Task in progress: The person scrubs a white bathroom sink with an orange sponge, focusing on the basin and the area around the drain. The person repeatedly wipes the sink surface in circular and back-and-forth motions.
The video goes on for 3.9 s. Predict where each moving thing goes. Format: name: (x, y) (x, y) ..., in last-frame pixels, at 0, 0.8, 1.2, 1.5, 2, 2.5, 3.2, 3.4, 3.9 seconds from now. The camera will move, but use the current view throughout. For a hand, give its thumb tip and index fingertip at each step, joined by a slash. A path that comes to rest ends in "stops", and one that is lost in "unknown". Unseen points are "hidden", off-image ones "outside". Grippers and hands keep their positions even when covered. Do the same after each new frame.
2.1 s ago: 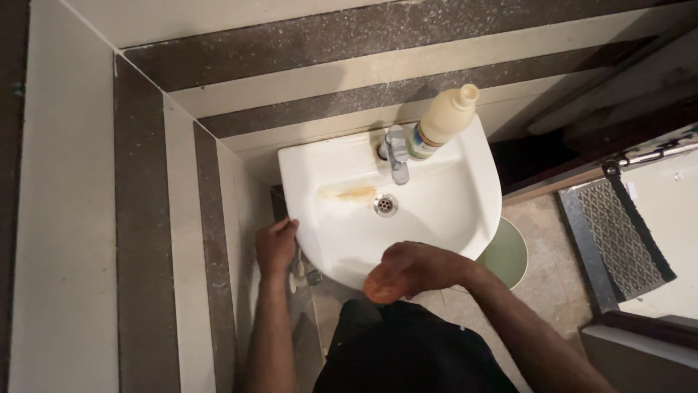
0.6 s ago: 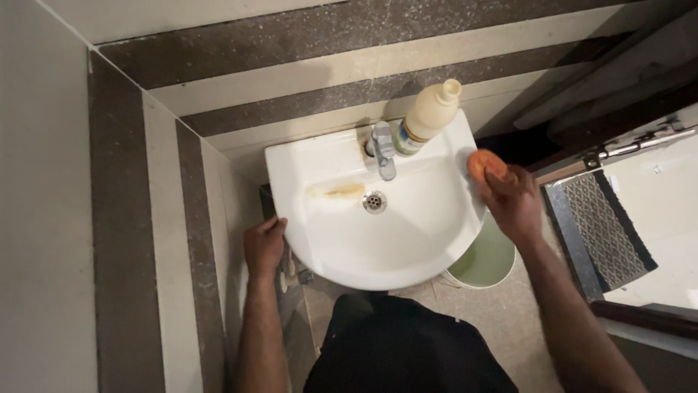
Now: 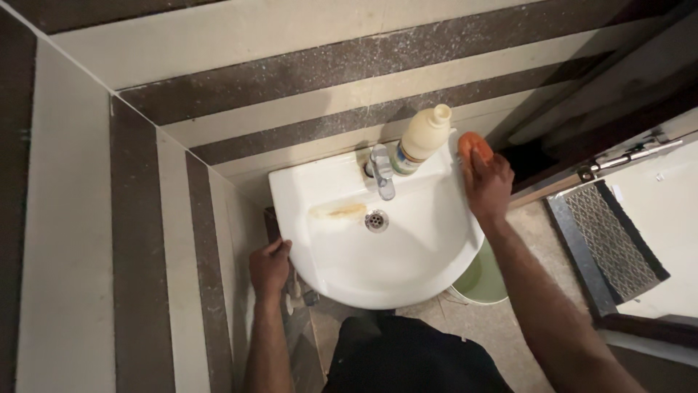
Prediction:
orange scrub brush: (477, 157) (440, 165) (445, 158) (437, 167) (440, 163) (471, 145) (439, 152) (467, 147) (449, 154)
right hand: (464, 168)/(471, 150) (433, 170)/(434, 156) (428, 172)/(439, 146) (420, 176)/(431, 152) (423, 174)/(430, 151) (452, 153)/(465, 133) (425, 162)/(431, 142) (444, 157)/(458, 139) (442, 168)/(450, 147)

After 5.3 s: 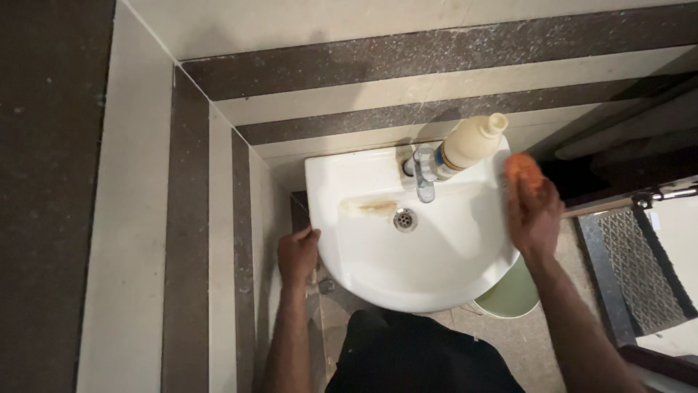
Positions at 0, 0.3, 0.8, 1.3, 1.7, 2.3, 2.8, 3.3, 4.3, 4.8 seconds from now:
orange scrub brush: (525, 179) (528, 189) (484, 204) (462, 216) (390, 236) (401, 234) (375, 241) (365, 236) (423, 220) (433, 218)
right hand: (503, 199)/(512, 179) (505, 205)/(516, 187) (483, 223)/(480, 204) (459, 240)/(455, 214) (389, 253)/(388, 228) (404, 254)/(396, 236) (378, 262)/(372, 240) (369, 258)/(369, 231) (417, 241)/(416, 217) (435, 230)/(433, 212)

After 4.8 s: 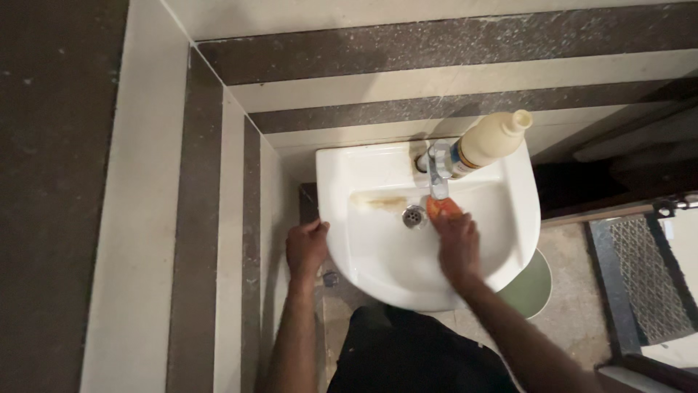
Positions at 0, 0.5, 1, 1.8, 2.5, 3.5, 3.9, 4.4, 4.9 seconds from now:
orange scrub brush: (445, 216) (437, 219) (407, 241) (415, 230) (395, 239) (383, 232) (411, 221) (432, 223) (441, 224)
right hand: (446, 228)/(445, 210) (441, 239)/(431, 223) (413, 265)/(399, 240) (417, 254)/(409, 229) (400, 252)/(389, 226) (390, 255)/(387, 223) (401, 240)/(407, 217) (418, 241)/(431, 215) (424, 245)/(445, 215)

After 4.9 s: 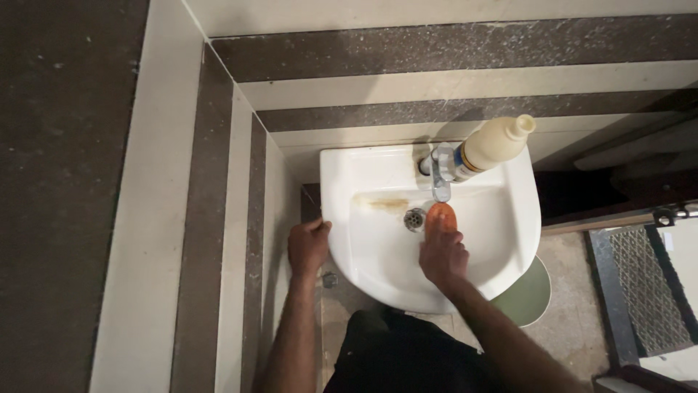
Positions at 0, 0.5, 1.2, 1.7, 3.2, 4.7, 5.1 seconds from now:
orange scrub brush: (441, 225) (429, 228) (419, 246) (414, 251) (430, 227) (374, 222) (421, 222)
right hand: (423, 245)/(445, 216) (412, 247)/(425, 216) (421, 263)/(412, 245) (412, 269)/(407, 248) (418, 244)/(425, 219) (363, 247)/(378, 215) (409, 243)/(417, 218)

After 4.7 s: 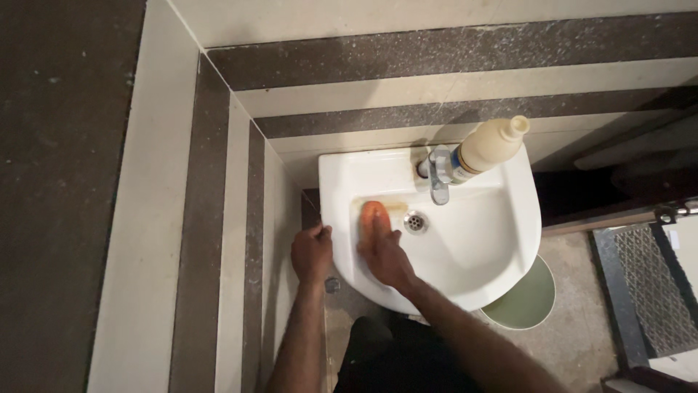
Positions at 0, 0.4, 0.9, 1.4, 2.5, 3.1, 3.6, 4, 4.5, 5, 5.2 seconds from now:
orange scrub brush: (375, 225) (422, 224) (416, 224) (408, 222) (398, 229) (422, 230) (412, 232) (391, 236) (373, 225) (374, 223) (411, 222)
right hand: (364, 251)/(379, 218) (410, 246)/(418, 221) (405, 245)/(415, 217) (394, 243)/(405, 211) (385, 252)/(401, 222) (400, 251)/(405, 221) (408, 251)/(407, 223) (391, 261)/(396, 224) (366, 246)/(377, 224) (368, 232)/(381, 216) (390, 233)/(409, 214)

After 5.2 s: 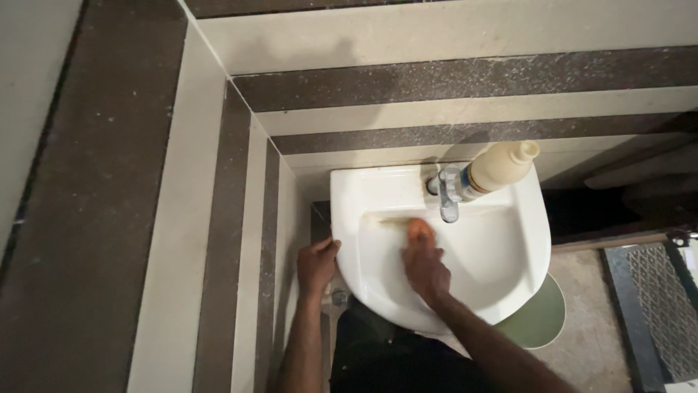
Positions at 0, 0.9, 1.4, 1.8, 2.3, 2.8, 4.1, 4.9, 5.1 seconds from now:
orange scrub brush: (420, 239) (400, 238) (409, 236) (392, 255) (369, 240) (367, 238) (383, 248) (377, 215) (384, 212)
right hand: (399, 250)/(417, 231) (380, 246)/(394, 232) (385, 241)/(400, 231) (388, 255)/(395, 238) (364, 241)/(380, 230) (359, 232)/(375, 231) (376, 246)/(392, 239) (366, 238)/(382, 201) (370, 237)/(385, 202)

